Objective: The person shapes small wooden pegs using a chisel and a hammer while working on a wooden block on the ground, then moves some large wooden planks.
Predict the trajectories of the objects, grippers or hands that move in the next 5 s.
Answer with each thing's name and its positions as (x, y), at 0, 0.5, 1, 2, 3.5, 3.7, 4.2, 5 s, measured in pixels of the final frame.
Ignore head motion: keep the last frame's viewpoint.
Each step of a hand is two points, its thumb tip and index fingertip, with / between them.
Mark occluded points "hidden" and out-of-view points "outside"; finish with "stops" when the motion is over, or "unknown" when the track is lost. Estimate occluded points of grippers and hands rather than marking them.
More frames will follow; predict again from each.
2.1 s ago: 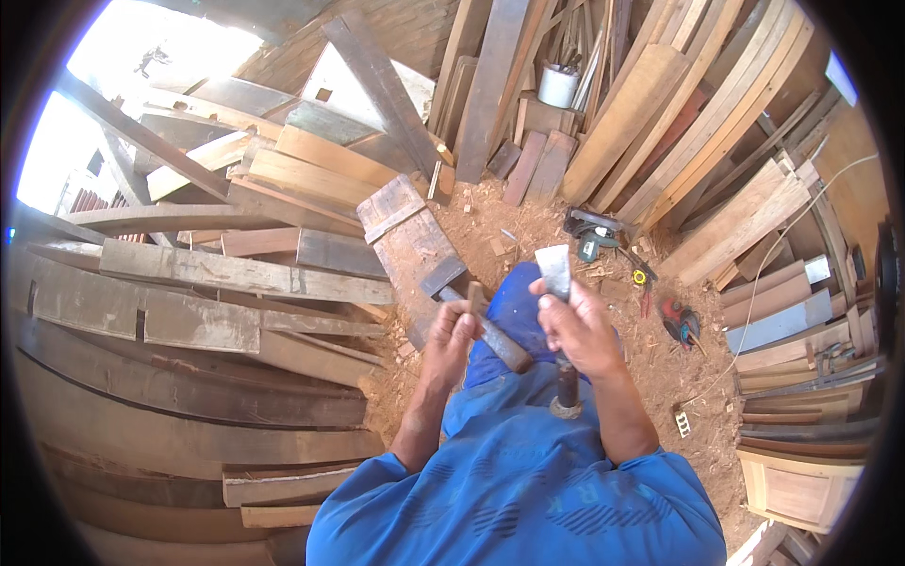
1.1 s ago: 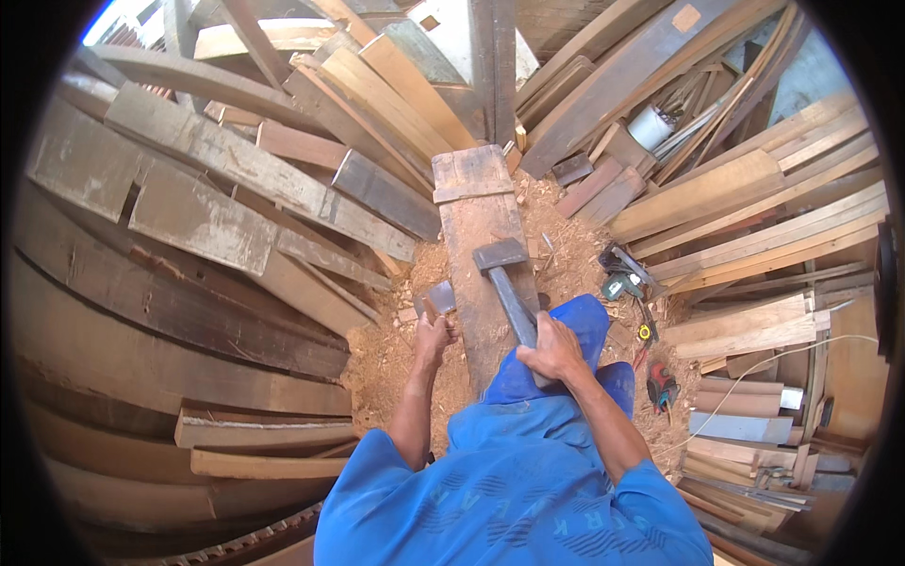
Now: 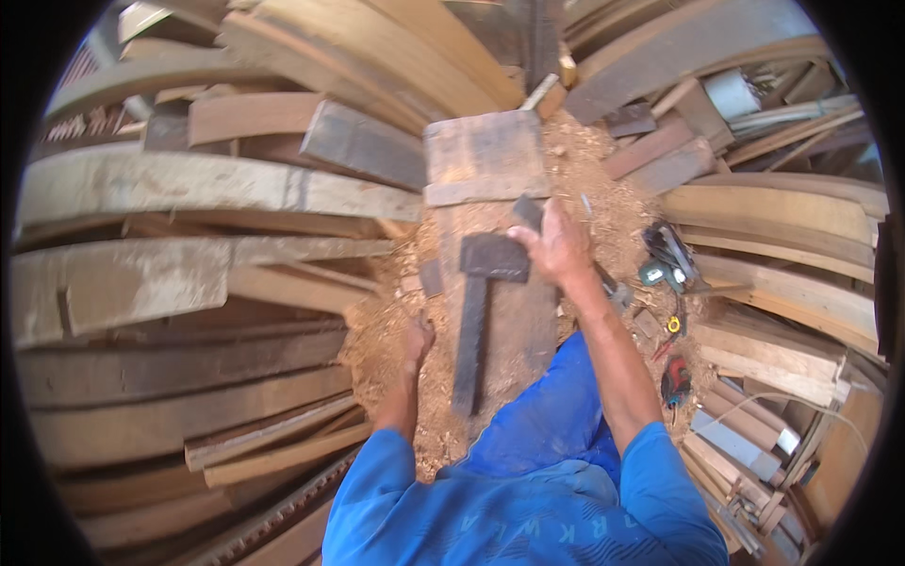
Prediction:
wide steel chisel: (573, 256) (562, 244) (561, 240) (549, 219) (769, 315) (768, 238) (735, 164) (718, 120)
small wooden pegs: (421, 320) hidden hidden (326, 349) (652, 188) (625, 114) hidden hidden
dark flat square wood block: (431, 277) hidden hidden (367, 331) (766, 264) (755, 189) (699, 91) (634, 36)
left hand: (429, 322)/(421, 314) (438, 302)/(427, 296) (435, 319)/(421, 311) (341, 336)/(337, 324) (666, 204)/(654, 201) (628, 126)/(619, 117) (595, 72)/(592, 64) (620, 43)/(613, 49)
right hand: (513, 233)/(543, 214) (517, 230)/(544, 234) (518, 231)/(542, 234) (526, 213)/(540, 206) (763, 281)/(753, 278) (753, 213)/(747, 216) (707, 123)/(704, 139) (694, 88)/(696, 102)

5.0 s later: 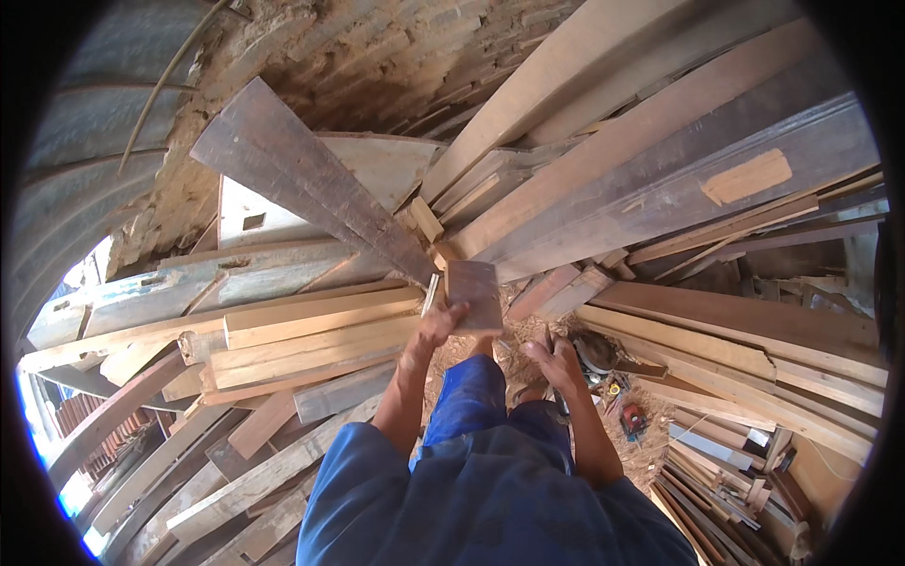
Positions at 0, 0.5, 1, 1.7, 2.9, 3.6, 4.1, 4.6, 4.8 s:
wide steel chisel: (556, 372) (559, 390) (551, 392) (545, 405) (537, 437) (540, 422) (598, 335) (624, 242) (582, 246)
dark flat square wood block: (474, 297) (449, 237) (460, 235) hidden hidden hidden hidden hidden hidden
left hand: (465, 301)/(464, 294) (443, 247)/(442, 246) (443, 239)/(451, 238) (460, 296)/(457, 291) (445, 227)/(441, 227) (453, 262)/(445, 259) (693, 237)/(682, 168) (692, 188)/(706, 156) (707, 195)/(724, 162)
right hand: (532, 346)/(539, 349) (544, 366)/(545, 369) (535, 371)/(538, 373) (536, 373)/(542, 369) (533, 439)/(539, 437) (536, 422)/(543, 420) (594, 317)/(597, 316) (629, 204)/(622, 207) (583, 194)/(584, 197)

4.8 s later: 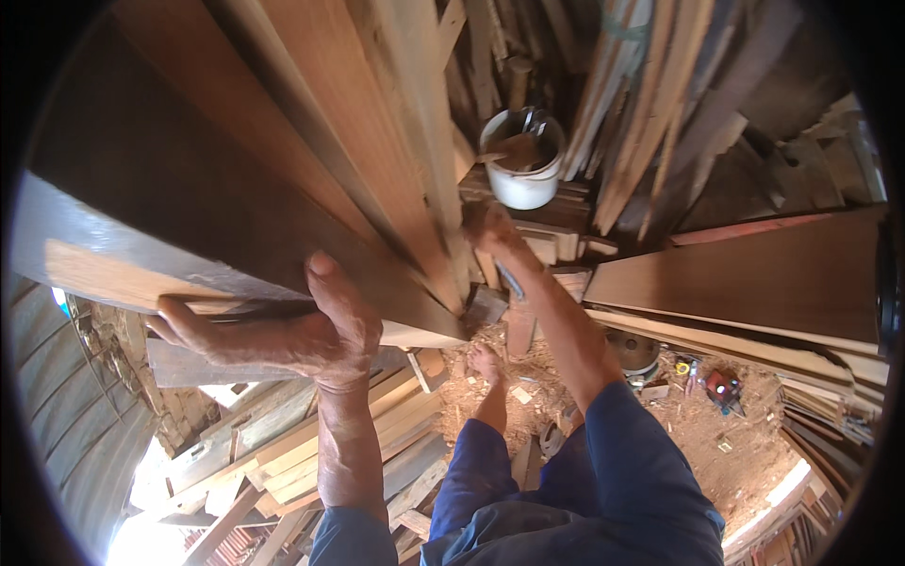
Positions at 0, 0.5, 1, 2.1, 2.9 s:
wide steel chisel: (502, 269) hidden hidden (557, 373) (516, 352)
light tan wood block: (462, 153) hidden hidden (514, 400) (521, 367)
left hand: (316, 245)/(157, 297) (304, 270)/(157, 302) (324, 301)/(193, 325) (364, 355)/(302, 343) (510, 412)/(501, 400)
right hand: (464, 212)/(469, 214) (424, 175)/(423, 166) (430, 188)/(432, 184) (552, 377)/(556, 365) (512, 354)/(515, 347)

